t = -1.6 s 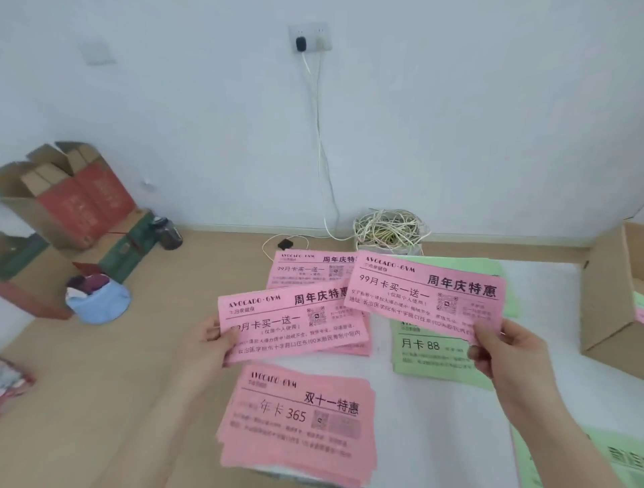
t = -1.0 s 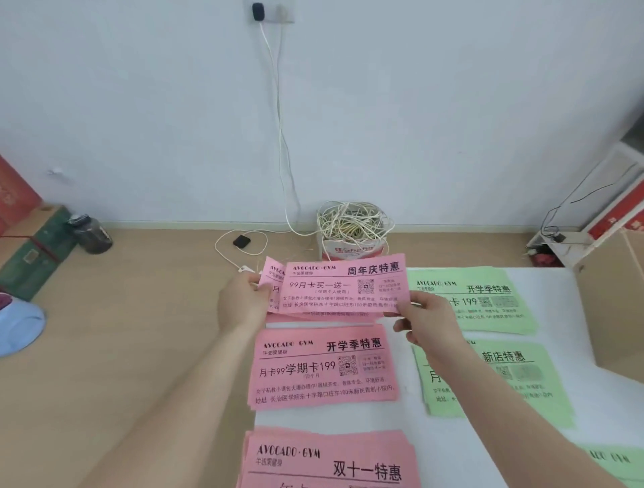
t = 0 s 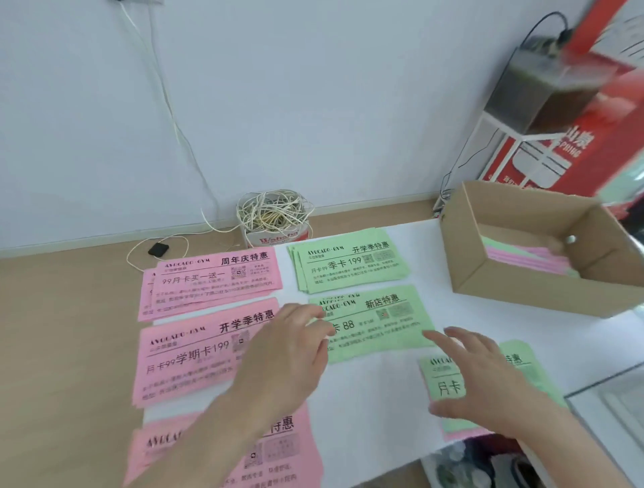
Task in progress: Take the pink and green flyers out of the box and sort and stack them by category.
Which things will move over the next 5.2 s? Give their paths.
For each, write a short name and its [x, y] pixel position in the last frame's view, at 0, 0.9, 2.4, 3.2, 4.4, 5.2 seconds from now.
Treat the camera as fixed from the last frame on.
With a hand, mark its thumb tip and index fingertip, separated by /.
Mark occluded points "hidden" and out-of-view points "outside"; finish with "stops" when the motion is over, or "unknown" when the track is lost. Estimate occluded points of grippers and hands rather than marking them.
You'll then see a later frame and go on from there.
green new-store flyer: [490, 380] [453, 376] [477, 329] [404, 325] hidden hidden
green new-store flyer: hidden hidden [460, 384] [462, 381] [387, 319] [387, 319]
pink anniversary flyer: [465, 434] [465, 434] [465, 434] [465, 434] [445, 380] [369, 362]
left hand: [322, 344]/[330, 339] [477, 430]/[456, 403] [443, 375]/[448, 377] [504, 427]/[481, 377] [475, 425]/[471, 420] [349, 417]/[347, 395]
right hand: [423, 404]/[421, 322] [541, 400]/[532, 366] [518, 416]/[509, 363] [522, 402]/[503, 365] [532, 391]/[516, 384] [451, 344]/[445, 340]

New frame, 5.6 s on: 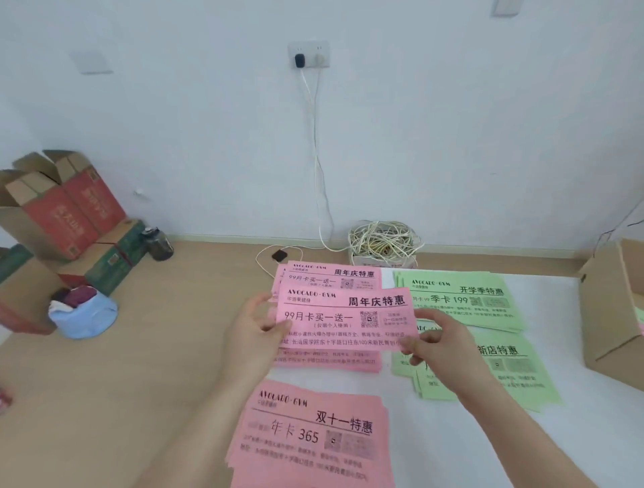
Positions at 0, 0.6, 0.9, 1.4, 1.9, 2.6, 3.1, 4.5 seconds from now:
pink anniversary flyer: [345, 319] [331, 286] [329, 285] [323, 282] stops
left hand: [291, 321]/[278, 293] [295, 287]/[302, 282] [305, 287]/[309, 277] [462, 319]/[486, 322] outside outside outside outside
right hand: [403, 340]/[409, 315] [374, 291]/[369, 298] [363, 282]/[372, 284] [643, 363]/outside outside outside outside outside

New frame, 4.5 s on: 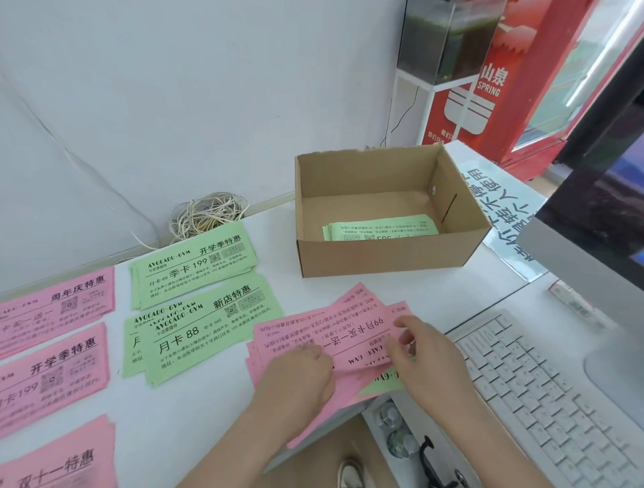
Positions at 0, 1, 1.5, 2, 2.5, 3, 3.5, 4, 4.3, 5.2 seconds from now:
bunch of mixed pink and green flyers: [337, 352] [343, 348] [364, 364] [318, 365] [317, 369] [350, 330] stops
few pink anniversary flyers: hidden hidden hidden [314, 369] [314, 375] [315, 371] [315, 360] [326, 360] [319, 362] [308, 343]
left hand: [332, 369]/[324, 370] [349, 354]/[347, 369] [332, 332]/[307, 263] [262, 371]/[259, 375] [313, 378]/[299, 345] [262, 355]/[258, 319] [307, 403]/[302, 388] [299, 399]/[290, 396] [306, 411]/[296, 388] [287, 374]/[285, 375]
right hand: [386, 333]/[392, 308] [376, 328]/[374, 326] [395, 318]/[389, 328] [340, 359]/[331, 310] [358, 362]/[358, 311] [368, 399]/[354, 336] [371, 346]/[362, 353] [379, 347]/[374, 323] [378, 364]/[361, 317] [363, 326]/[356, 307]

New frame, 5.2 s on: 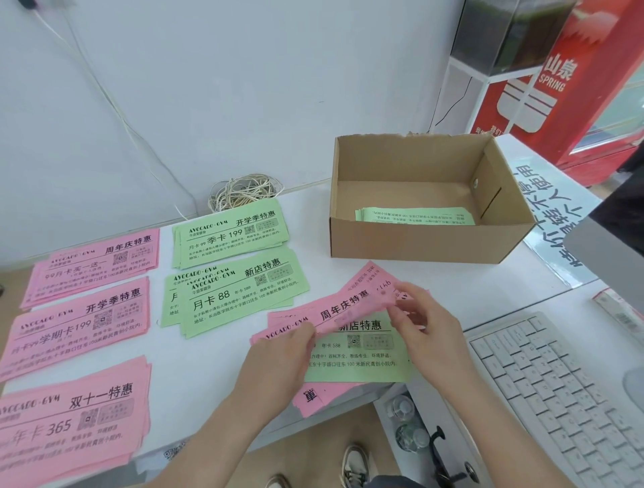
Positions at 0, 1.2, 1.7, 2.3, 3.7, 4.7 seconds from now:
few pink anniversary flyers: [332, 315] [291, 327] [68, 319] [45, 323] [98, 263] [98, 263]
few green new-store flyers: [360, 352] [360, 352] [360, 352] [360, 352] [360, 352] [341, 347]
left hand: [308, 343]/[307, 344] [236, 342]/[216, 322] outside outside [117, 289]/[138, 282] [290, 378]/[289, 360]
right hand: [387, 307]/[382, 287] [347, 306]/[337, 296] [188, 278]/[176, 295] [105, 272]/[92, 292] [181, 344]/[188, 298] [374, 344]/[395, 298]

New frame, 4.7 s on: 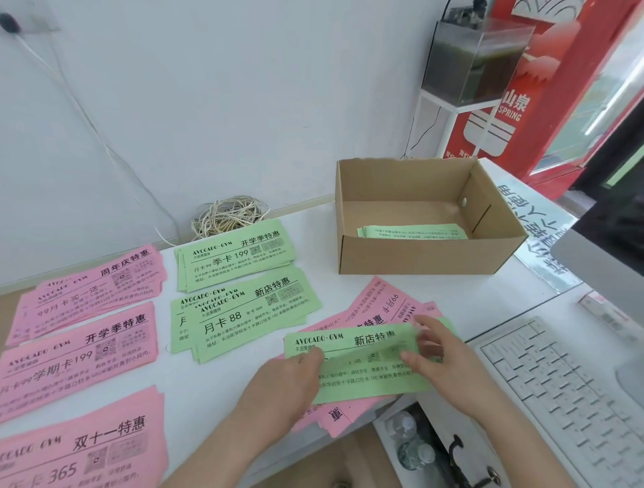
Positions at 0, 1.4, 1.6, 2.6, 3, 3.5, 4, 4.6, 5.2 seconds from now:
bunch of mixed pink and green flyers: [377, 310] [377, 310] [377, 310] [365, 349] [364, 351] [369, 354] [373, 355] [337, 408] [337, 408]
few green new-store flyers: [357, 362] [354, 331] [283, 296] [261, 316] stops
bunch of pink anniversary flyers: hidden hidden hidden hidden hidden hidden hidden [349, 351] [372, 352]
left hand: [313, 397]/[313, 378] [300, 374]/[298, 381] [231, 333]/[243, 325] [344, 427]/[328, 399] [318, 373]/[342, 319] [358, 389]/[346, 337] [348, 372]/[345, 327] [293, 348]/[310, 345] [309, 326]/[307, 280]
right hand: [396, 356]/[410, 310] [407, 315]/[392, 311] [348, 284]/[343, 262] [377, 377]/[388, 313] [416, 320]/[417, 289] [422, 313]/[414, 298] [412, 313]/[405, 289] [406, 283]/[401, 268] [364, 311]/[357, 297]

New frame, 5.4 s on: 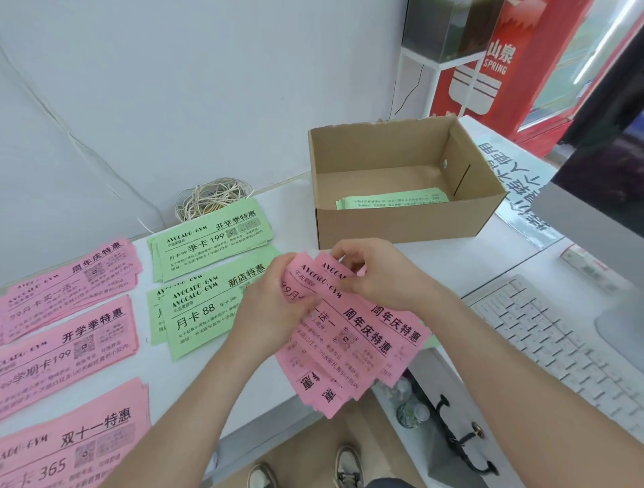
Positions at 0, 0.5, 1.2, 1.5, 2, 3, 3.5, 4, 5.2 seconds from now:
bunch of mixed pink and green flyers: [317, 382] [355, 327] [365, 332] [358, 334] [351, 324] [344, 318] [347, 326] [352, 329] [313, 339]
bunch of pink anniversary flyers: [352, 324] [429, 263] [485, 271] [481, 300] [447, 333] [448, 358] [450, 340] [359, 322] [58, 411]
left hand: [321, 294]/[308, 264] [353, 362]/[339, 314] [337, 343]/[332, 354] [312, 323]/[311, 330] [330, 353]/[349, 322] [363, 396]/[342, 348] [300, 329]/[293, 332] [342, 373]/[360, 332] outside
right hand: [334, 281]/[325, 271] [455, 256]/[441, 246] [506, 285]/[497, 267] [499, 316]/[492, 289] [470, 349]/[476, 293] [461, 386]/[456, 352] [466, 368]/[461, 334] [367, 320]/[363, 315] [150, 360]/[133, 340]

